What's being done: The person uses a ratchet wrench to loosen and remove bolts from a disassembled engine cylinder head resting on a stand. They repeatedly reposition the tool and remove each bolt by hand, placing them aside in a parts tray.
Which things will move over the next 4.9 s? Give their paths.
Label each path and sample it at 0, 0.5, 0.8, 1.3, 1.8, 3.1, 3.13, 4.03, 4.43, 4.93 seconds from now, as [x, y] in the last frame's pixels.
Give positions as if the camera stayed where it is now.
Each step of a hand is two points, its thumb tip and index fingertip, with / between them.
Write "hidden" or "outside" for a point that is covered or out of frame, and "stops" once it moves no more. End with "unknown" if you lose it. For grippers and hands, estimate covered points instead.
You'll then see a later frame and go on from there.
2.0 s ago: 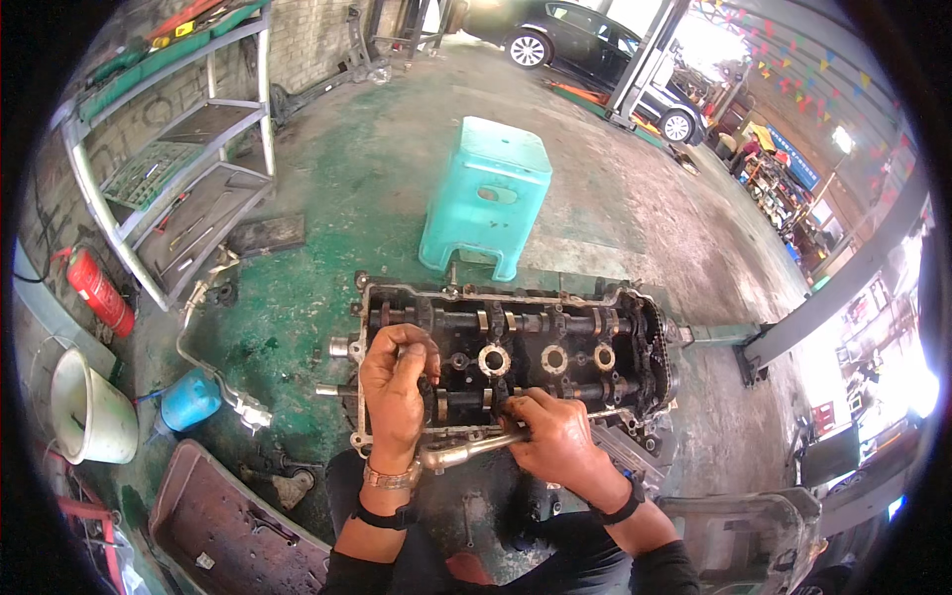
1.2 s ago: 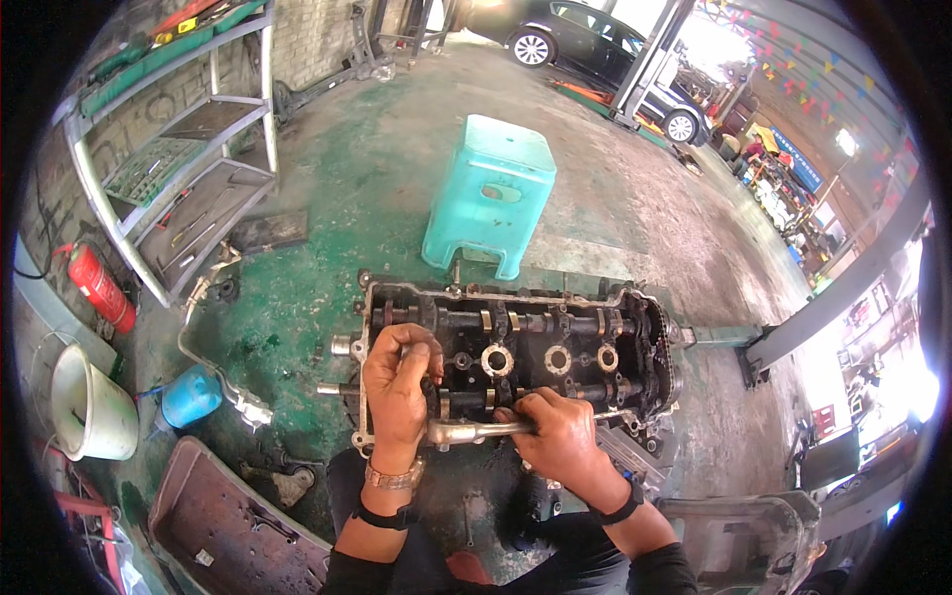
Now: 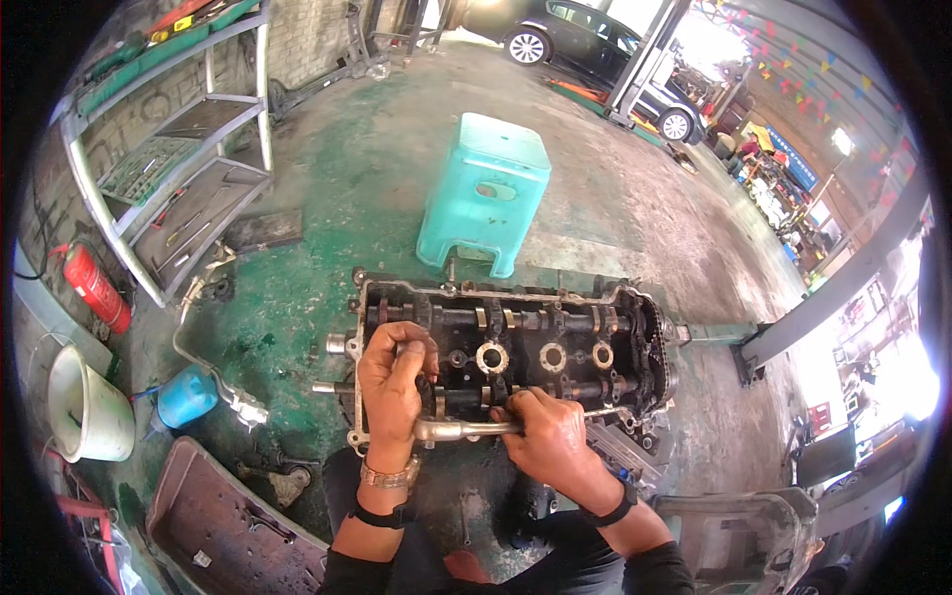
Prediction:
ratchet wrench with black handle: [509, 428] [508, 429] [511, 429] [505, 436] [507, 435] [525, 365] [521, 363] [444, 373] [437, 354] [435, 348]
right hand: [500, 414]/[515, 411] [501, 417]/[511, 409] [498, 416]/[516, 411] [496, 418]/[511, 408] [499, 418]/[513, 407] [514, 369]/[530, 335] [509, 363]/[527, 328] [513, 405]/[544, 386] [487, 409]/[519, 411] [486, 408]/[502, 408]

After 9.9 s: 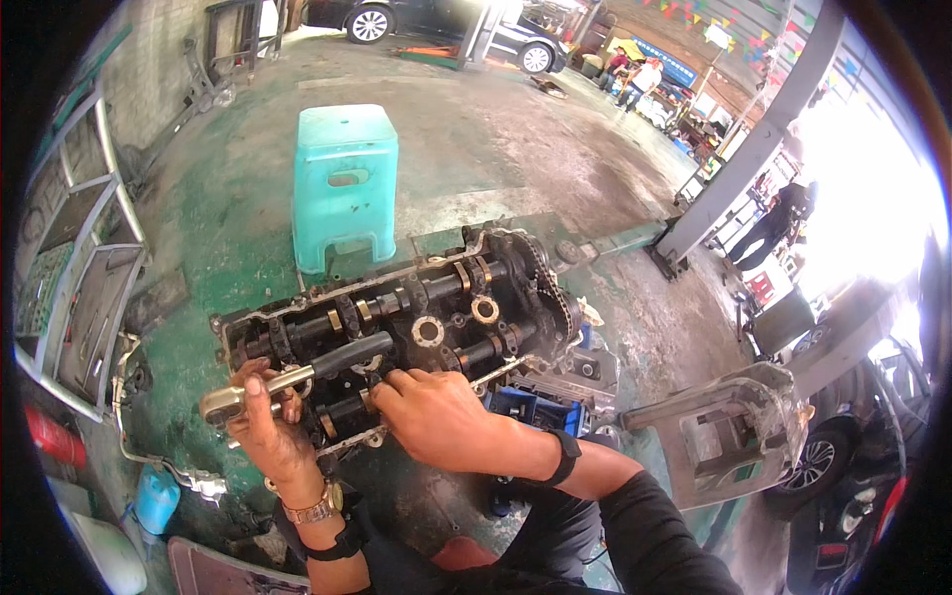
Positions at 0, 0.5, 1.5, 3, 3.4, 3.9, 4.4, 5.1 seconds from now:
ratchet wrench with black handle: [305, 372] [304, 372] [306, 373] [307, 372] [307, 373] [266, 372] [216, 381] [206, 399]
dark camshaft cap bolt: [372, 400] [372, 399] [373, 401] [376, 399] [425, 411] [608, 374] [554, 482] hidden
left hand: [247, 374]/[258, 362] [247, 373]/[258, 362] [247, 372]/[256, 360] [250, 373]/[259, 362] [249, 373]/[256, 360] [211, 375]/[231, 358] [195, 377]/[190, 363] [172, 392]/[178, 384]
right hand: [382, 416]/[387, 401] [400, 411]/[397, 395] [385, 422]/[385, 404] [391, 415]/[388, 398] [420, 412]/[422, 398] [620, 376]/[624, 371] [563, 480]/[566, 481] [534, 488]/[531, 493]

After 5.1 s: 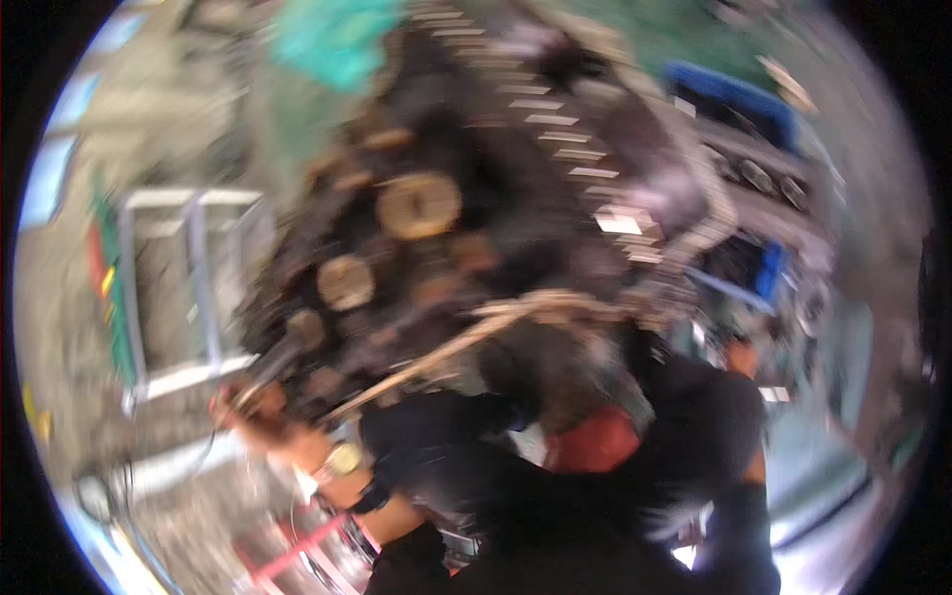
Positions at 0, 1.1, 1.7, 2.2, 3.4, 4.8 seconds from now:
ratchet wrench with black handle: [256, 381] [342, 478] [517, 387] [608, 326] [635, 347] [610, 347]
small chrome socket: hidden hidden [404, 427] [306, 407] [306, 326] [315, 351]
left hand: [219, 405]/[233, 384] [317, 466]/[316, 454] [427, 429]/[428, 409] [311, 413]/[299, 387] [293, 327]/[307, 308] [332, 352]/[319, 339]
right hand: [727, 337]/[723, 341] [417, 474]/[355, 448] [487, 406]/[509, 389] [551, 343]/[530, 301] [578, 355]/[563, 332] [557, 357]/[550, 335]

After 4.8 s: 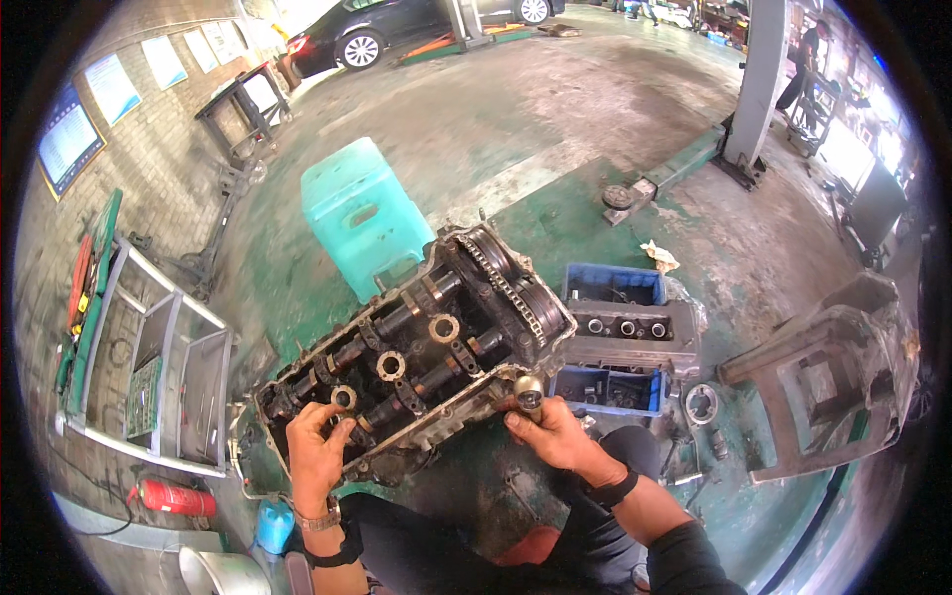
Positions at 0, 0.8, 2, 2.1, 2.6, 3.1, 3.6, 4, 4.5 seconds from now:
ratchet wrench with black handle: [534, 411] [530, 408] [510, 419] [501, 429] [460, 459] [422, 448] [418, 446] [415, 450] [406, 444]
small chrome socket: [336, 421] [337, 424] [341, 417] [345, 415] [362, 405] [367, 401] [369, 405] hidden hidden
left hand: [351, 423]/[341, 413] [348, 430]/[343, 402] [353, 421]/[341, 413] [357, 419]/[345, 411] [367, 415]/[355, 393] [372, 410]/[362, 392] [372, 411]/[367, 398] [369, 414]/[364, 400] [368, 419]/[360, 402]
right hand: [505, 418]/[499, 412] [503, 421]/[497, 409] [488, 434]/[490, 434] [478, 439]/[477, 442] [434, 472]/[430, 453] [417, 456]/[414, 458] [410, 456]/[411, 449] [407, 462]/[405, 452] [400, 457]/[399, 452]

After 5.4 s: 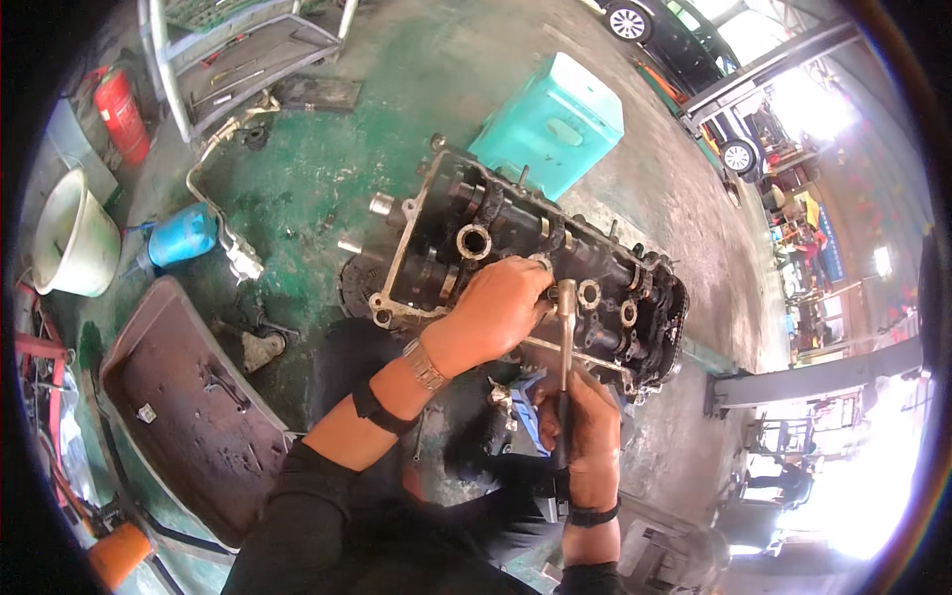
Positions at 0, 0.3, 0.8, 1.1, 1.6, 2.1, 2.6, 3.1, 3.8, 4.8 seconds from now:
ratchet wrench with black handle: [565, 379] [568, 378] [570, 373] [564, 370] [568, 364] [539, 357] [528, 376] [548, 364] [591, 304] [447, 250]
left hand: [545, 304]/[540, 295] [545, 305]/[541, 297] [550, 308]/[543, 301] [542, 307]/[537, 309] [544, 309]/[540, 300] [551, 286]/[535, 288] [540, 282]/[527, 280] [529, 274]/[522, 282] [530, 280]/[517, 284] [479, 326]/[481, 299]
right hand: [579, 370]/[546, 357] [574, 379]/[573, 337] [567, 380]/[580, 339] [557, 379]/[575, 340] [565, 376]/[577, 332] [532, 376]/[551, 326] [513, 424]/[538, 382] [552, 388]/[566, 376] [636, 279]/[648, 278] [426, 219]/[412, 170]

